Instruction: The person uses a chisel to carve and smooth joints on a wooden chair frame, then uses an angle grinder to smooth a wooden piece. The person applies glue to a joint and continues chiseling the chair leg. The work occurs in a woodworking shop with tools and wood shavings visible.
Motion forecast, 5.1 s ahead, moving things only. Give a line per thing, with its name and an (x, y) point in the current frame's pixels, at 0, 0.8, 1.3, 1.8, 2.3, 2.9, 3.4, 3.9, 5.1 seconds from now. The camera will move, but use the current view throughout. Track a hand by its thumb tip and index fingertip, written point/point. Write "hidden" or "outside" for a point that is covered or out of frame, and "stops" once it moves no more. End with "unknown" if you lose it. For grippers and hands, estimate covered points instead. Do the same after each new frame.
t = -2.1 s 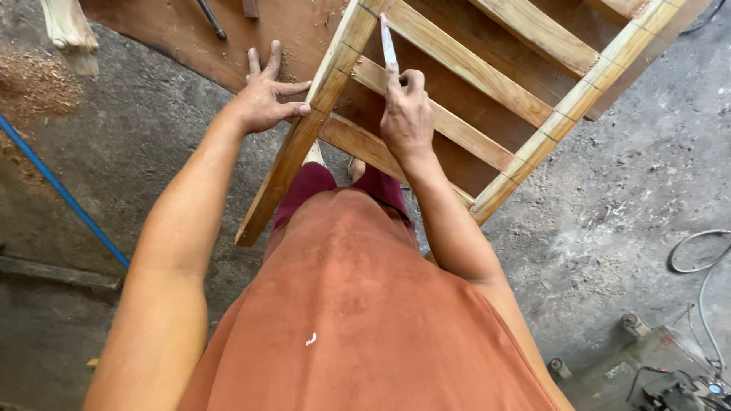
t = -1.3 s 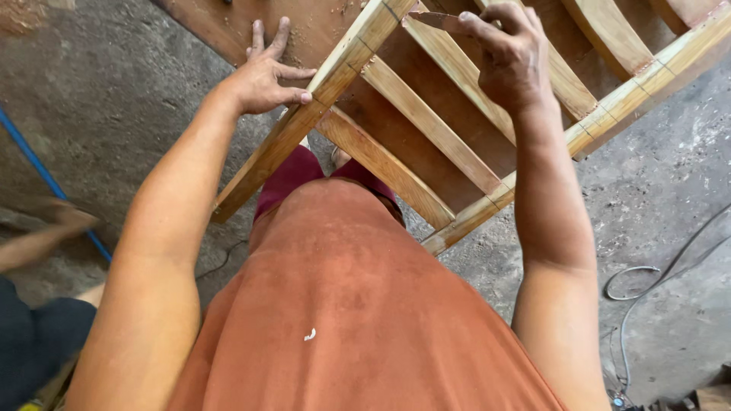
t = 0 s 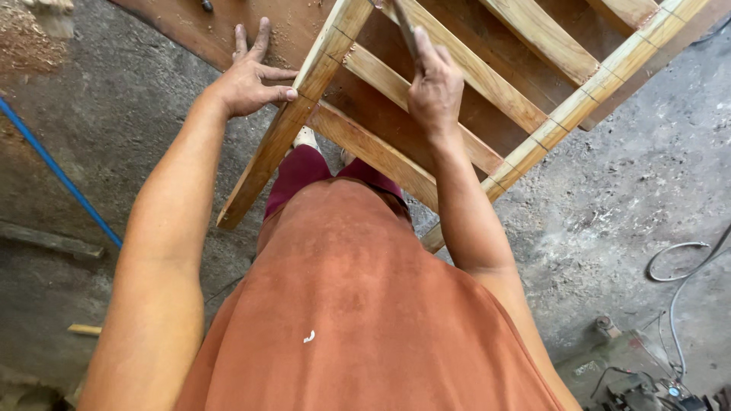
small pointed knife: (409, 34) (406, 36) (401, 53) (390, 40) (370, 56) (386, 32) (427, 6) (407, 3) (583, 155)
left hand: (307, 99)/(308, 68) (307, 103)/(305, 75) (303, 110)/(305, 83) (288, 104)/(289, 84) (272, 113)/(275, 92) (256, 118)/(258, 101) (264, 120)/(263, 102) (258, 124)/(259, 106) (241, 120)/(242, 101)
right hand: (419, 43)/(413, 6) (420, 63)/(405, 33) (412, 76)/(406, 42) (398, 72)/(390, 42) (374, 84)/(375, 52) (410, 40)/(400, 20) (434, 44)/(436, 7) (422, 45)/(426, 1) (575, 188)/(597, 152)

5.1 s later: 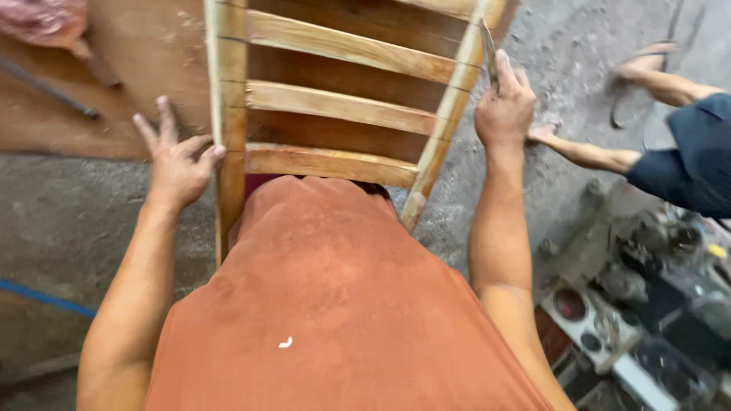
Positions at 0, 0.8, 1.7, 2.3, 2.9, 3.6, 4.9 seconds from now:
small pointed knife: (490, 55) outside (263, 3) (226, 58) (273, 128) (304, 203) outside
left hand: (222, 155)/(214, 140) (225, 142)/(215, 127) (103, 58)/(68, 57) outside outside outside outside
right hand: (496, 82)/(498, 48) outside (287, 13)/outside (248, 79)/(223, 49) (297, 149)/(279, 125) (316, 218)/(305, 199) outside

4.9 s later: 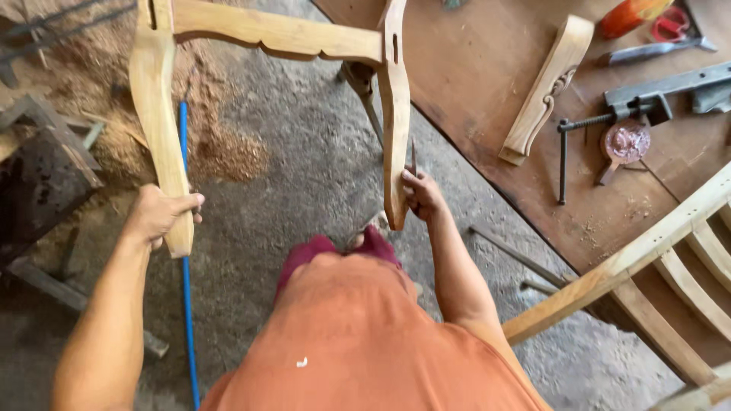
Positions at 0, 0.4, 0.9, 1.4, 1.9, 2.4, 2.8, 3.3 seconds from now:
small pointed knife: (413, 163) (430, 191) (438, 148) (487, 160) (539, 155) (516, 128) (517, 124) (547, 161)
wooden chair front frame with two curved legs: (276, 34) (323, 34) outside outside (472, 92) (471, 89) (453, 27) (461, 30)
wooden rail with carved scroll: (548, 89) (548, 89) (548, 89) (548, 89) (548, 89) (548, 89) (536, 95) (529, 95)
left hand: (201, 194)/(197, 194) (203, 173)/(202, 174) (262, 59)/(260, 61) (274, 41)/(263, 29) (343, 118)/(340, 80) (433, 142)/(444, 115) (411, 141)/(425, 122) (475, 113)/(481, 102)
right hand: (398, 168)/(395, 157) (399, 205)/(414, 179) (401, 145)/(430, 134) (458, 147)/(480, 148) (510, 165)/(558, 151) (481, 134)/(536, 127) (482, 121)/(541, 123) (513, 163)/(520, 146)

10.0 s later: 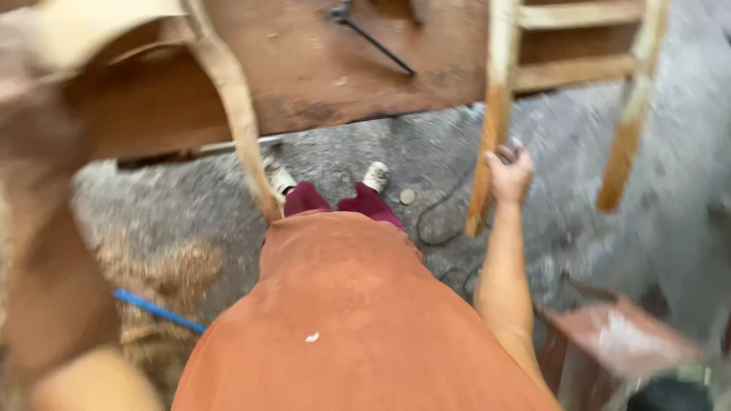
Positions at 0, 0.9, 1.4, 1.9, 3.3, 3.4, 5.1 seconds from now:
small pointed knife: (507, 148) (496, 153) (573, 203) (638, 213) (611, 145) (609, 147) (696, 180)
wooden rail with carved scroll: (97, 25) (336, 114) (500, 163) (545, 199) (611, 70) (604, 71) hidden
left hand: (73, 59)/(62, 31) (391, 127)/(391, 91) (453, 160)/(472, 131) (601, 246)/(598, 199) (654, 80)/(627, 47) (645, 82)/(620, 49) (653, 88)/(645, 82)
right hand: (483, 153)/(512, 136) (485, 149)/(482, 135) (553, 226)/(543, 190) (622, 233)/(607, 207) (599, 169)/(602, 138) (597, 170)/(598, 140) (676, 190)/(675, 176)

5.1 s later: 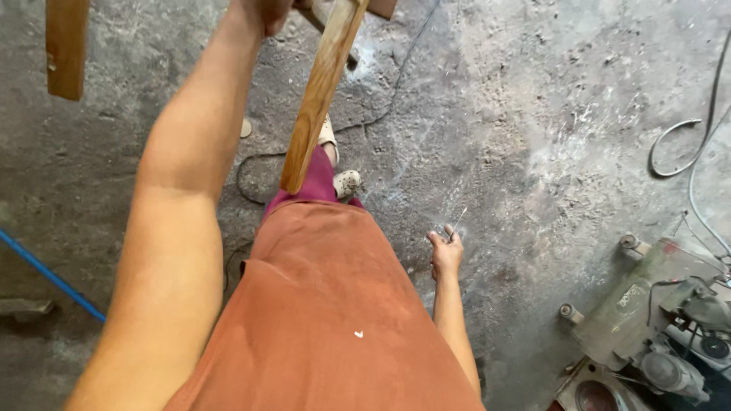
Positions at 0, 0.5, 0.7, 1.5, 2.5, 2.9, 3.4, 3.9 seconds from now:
small pointed knife: (456, 226) (469, 98) (465, 59) outside outside outside outside outside
wooden rail with carved scroll: hidden (334, 83) (354, 94) (284, 47) (325, 42) (350, 40) (305, 51) (173, 131)
left hand: (339, 9)/outside (370, 60)/(364, 16) (372, 58)/(363, 5) (368, 21)/(353, 16) (380, 14)/(358, 2) (382, 8)/outside (383, 24)/(355, 16) (275, 143)/(259, 148)
right hand: (428, 225)/(445, 214) (438, 120)/(452, 97) (439, 86)/(448, 61) outside outside outside outside (361, 44)/(341, 12)

